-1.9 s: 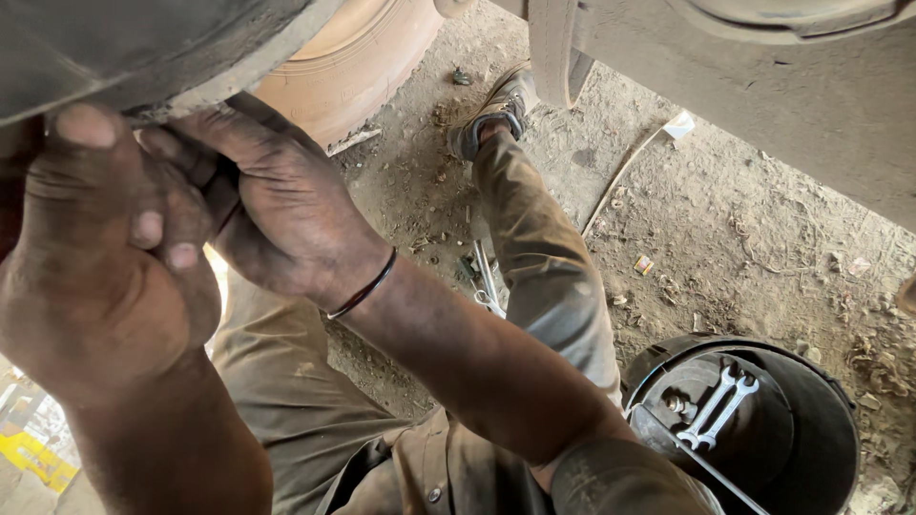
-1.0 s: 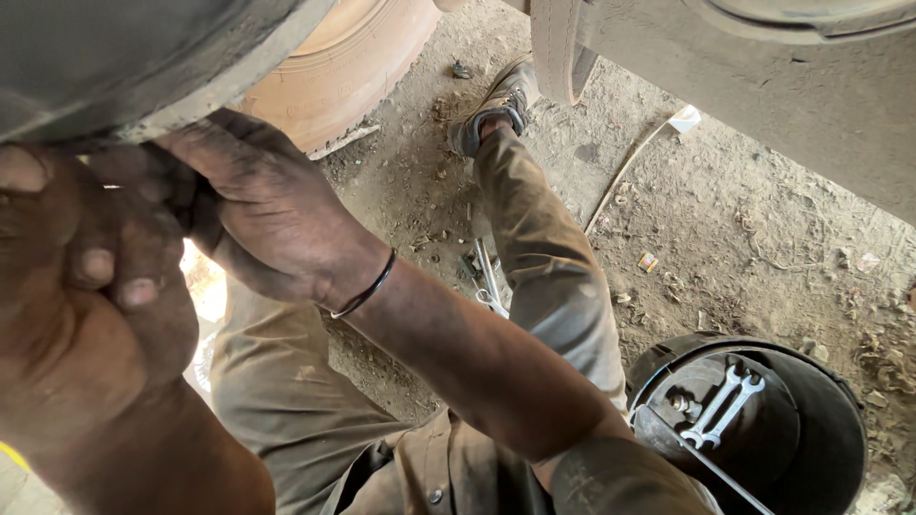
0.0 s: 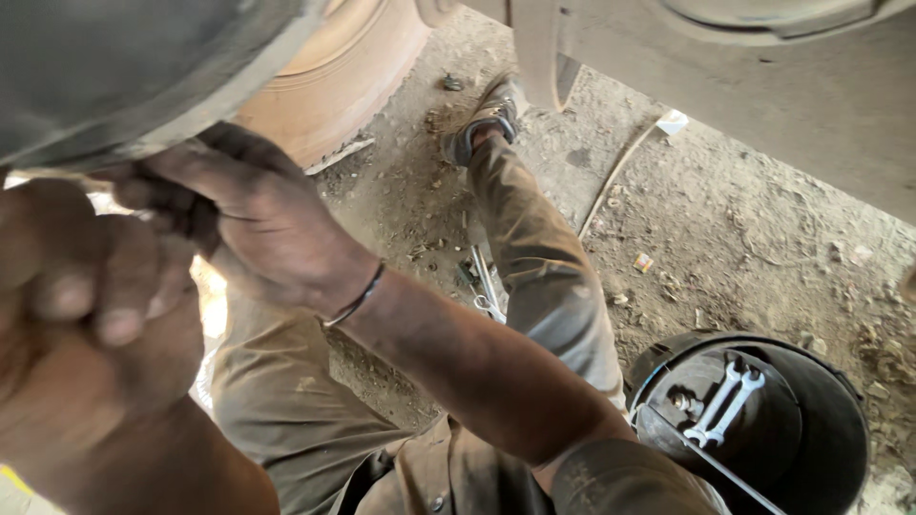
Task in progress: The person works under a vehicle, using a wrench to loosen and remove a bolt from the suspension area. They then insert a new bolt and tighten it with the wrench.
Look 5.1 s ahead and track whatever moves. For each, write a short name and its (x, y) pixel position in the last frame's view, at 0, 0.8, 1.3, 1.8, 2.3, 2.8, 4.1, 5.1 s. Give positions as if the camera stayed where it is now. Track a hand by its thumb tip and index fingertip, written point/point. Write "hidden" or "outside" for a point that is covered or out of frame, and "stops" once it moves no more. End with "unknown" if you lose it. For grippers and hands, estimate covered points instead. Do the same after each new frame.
long silver ring wrench: (494, 312) (494, 312) (494, 312) (494, 312) (494, 312) (487, 310) (328, 86) outside
left hand: outside/(46, 276) (298, 222)/(302, 209) (437, 276)/(434, 269) (428, 334)/(425, 329) (427, 351)/(421, 347) (428, 357)/(425, 351) (264, 224)/(271, 220) (169, 129)/(145, 147)
right hand: (180, 155)/(152, 154) (427, 259)/(427, 270) (467, 288)/(471, 294) (475, 290)/(478, 294) (481, 283)/(485, 284) (485, 295)/(490, 294) (329, 59)/(317, 41) (298, 13)/(300, 33)

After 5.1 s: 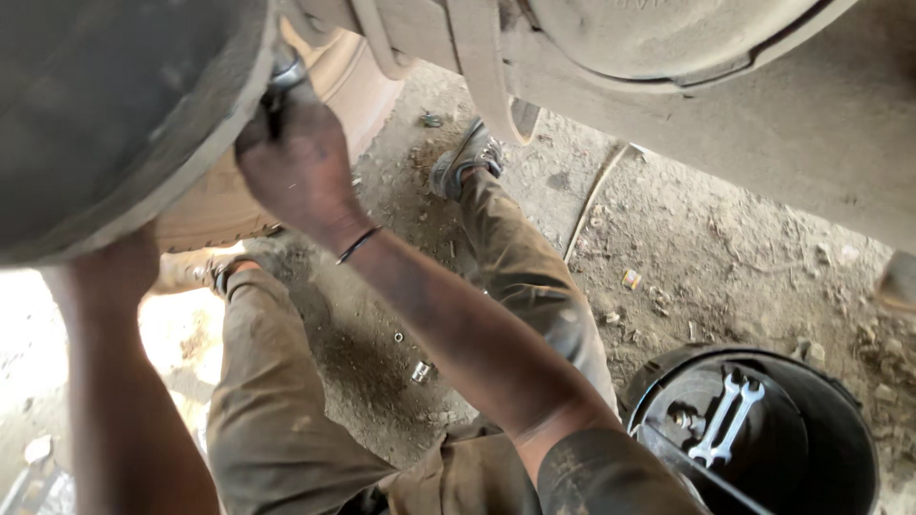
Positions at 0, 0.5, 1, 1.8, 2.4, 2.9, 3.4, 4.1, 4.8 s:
long silver ring wrench: (272, 103) (436, 211) (243, 212) (329, 261) (248, 240) (289, 252) (344, 267) (229, 177) (365, 245)
steel bolt with nut: (281, 64) (286, 81) (288, 85) (279, 98) (292, 105) (279, 110) (262, 118) (268, 107) (274, 99)
left hand: (145, 226)/(125, 244) (569, 361)/(538, 301) (214, 313)/(222, 297) (408, 412)/(413, 397) (229, 340)/(229, 349) (160, 178)/(156, 189) (455, 421)/(432, 398) (174, 224)/(161, 205) (432, 392)/(439, 358)
right hand: (253, 111)/(258, 127) (295, 100)/(272, 114) (284, 122)/(278, 114) (276, 120)/(275, 117) (281, 141)/(278, 132) (274, 125)/(280, 113) (279, 142)/(261, 135) (280, 111)/(284, 107) (289, 141)/(276, 135)

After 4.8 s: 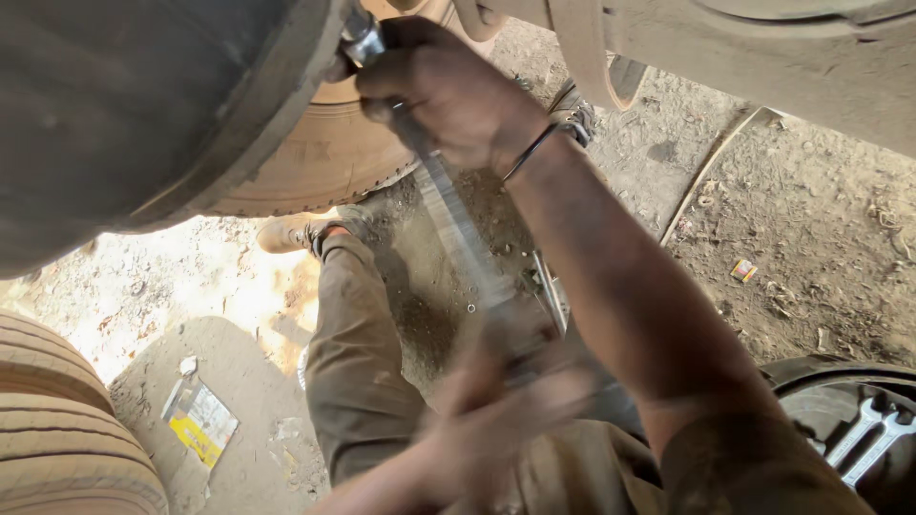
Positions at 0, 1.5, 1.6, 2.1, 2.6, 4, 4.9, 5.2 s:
long silver ring wrench: (448, 207) (390, 219) (453, 198) (319, 161) (360, 59) (272, 171) (384, 70) (375, 52)
steel bolt with nut: (356, 31) outside (347, 4) (374, 26) (372, 8) (386, 9) (393, 32) (385, 10)
left hand: (512, 377)/(520, 339) (443, 335)/(453, 316) (536, 333)/(563, 324) (293, 255)/(290, 261) (258, 135)/(249, 146) (260, 224)/(255, 239) (284, 188)/(272, 175) (272, 168)/(250, 140)
right hand: (370, 86)/(356, 80) (358, 59)/(358, 61) (372, 64)/(371, 58) (366, 59)/(366, 31) (338, 41)/outside (334, 43)/(349, 32) (375, 42)/(375, 16) (351, 37)/(375, 15)

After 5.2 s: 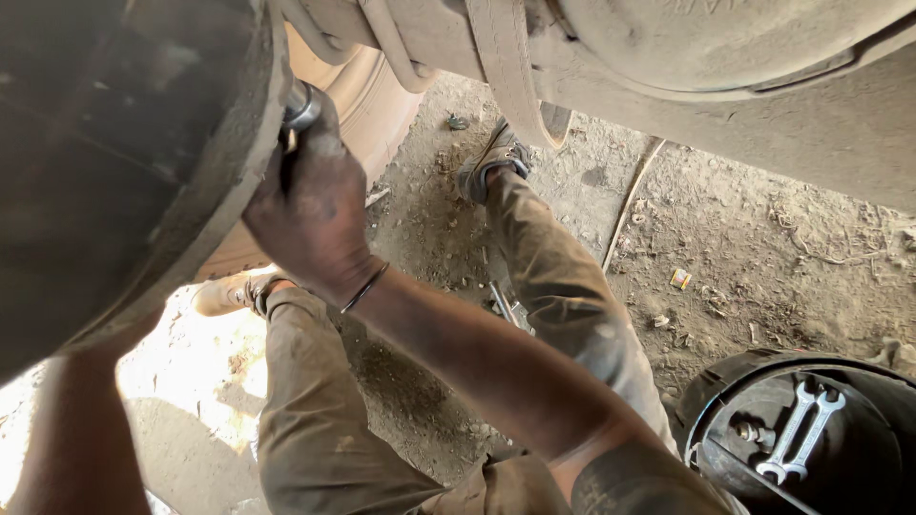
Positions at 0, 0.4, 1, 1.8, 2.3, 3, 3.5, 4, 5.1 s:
long silver ring wrench: (291, 139) (358, 292) (271, 142) (402, 311) (288, 151) (379, 283) (261, 268) (308, 157) (474, 244)
steel bolt with nut: (296, 100) (286, 100) (272, 102) (289, 132) (295, 112) (269, 123) (305, 123) (312, 116) (284, 146)
left hand: (191, 257)/(165, 231) (432, 458)/(401, 389) (162, 298)/(156, 298) outside/(490, 437) (183, 273)/(169, 260) (490, 434)/(487, 466) (263, 351)/(262, 352) (202, 200)/(182, 192) (674, 387)/(649, 413)
right hand: (257, 139)/(282, 114) (286, 151)/(276, 141) (268, 145)/(281, 113) (311, 183)/(286, 177) (280, 148)/(290, 123) (285, 161)/(277, 152) (300, 169)/(292, 165) (231, 168)/(260, 118) (319, 189)/(302, 199)

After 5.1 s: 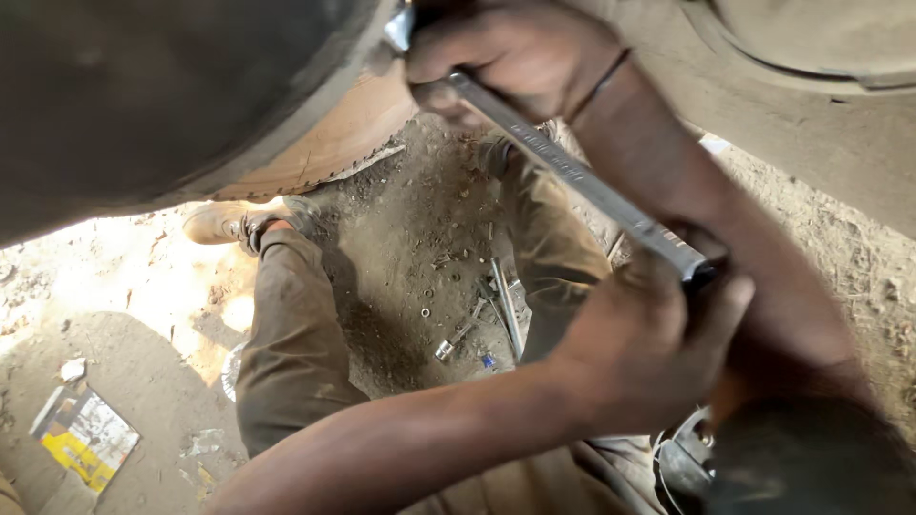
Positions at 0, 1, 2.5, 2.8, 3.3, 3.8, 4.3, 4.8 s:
long silver ring wrench: (558, 163) (386, 59) (348, 191) (377, 46) (335, 186) (565, 270) (448, 268) (428, 297)
steel bolt with nut: (395, 29) (401, 23) (376, 27) (385, 16) outside (433, 81) hidden hidden
left hand: (719, 327)/(687, 352) (213, 94)/(207, 85) (339, 309)/(341, 311) (205, 155)/(186, 154) (320, 342)/(310, 344) (663, 475)/(644, 405) (436, 307)/(432, 323) (430, 340)/(416, 349)
right hand: (412, 85)/(395, 92) (345, 42)/outside (378, 84)/(368, 48) (324, 45)/(341, 23) (359, 47)/(359, 42) (433, 125)/(405, 116) (487, 250)/(490, 243) (483, 316)/(486, 315)

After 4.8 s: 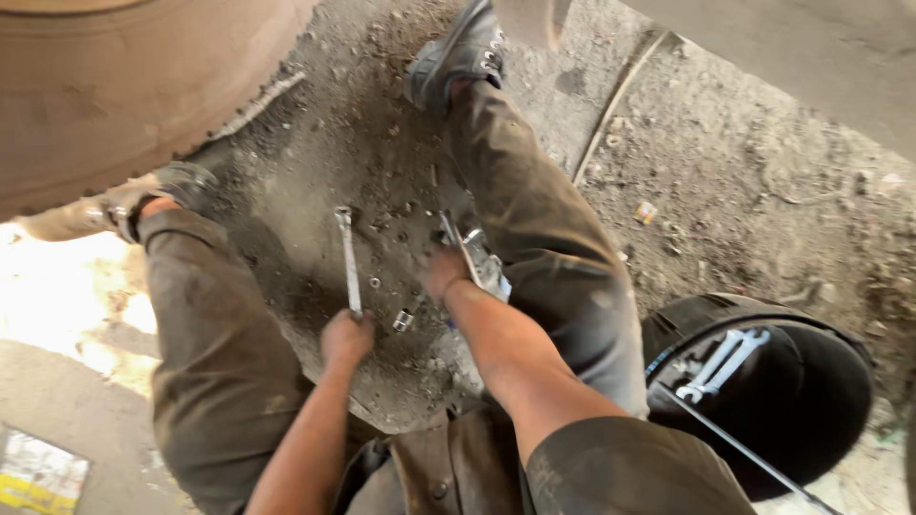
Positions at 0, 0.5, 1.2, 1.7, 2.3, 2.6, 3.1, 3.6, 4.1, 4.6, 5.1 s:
long silver ring wrench: (351, 272) (357, 312) stops
left hand: (368, 311)/(356, 322) (358, 288)/(360, 284) outside unknown
right hand: (424, 270)/(428, 267) (441, 288)/(446, 279) outside outside outside outside outside outside outside outside outside

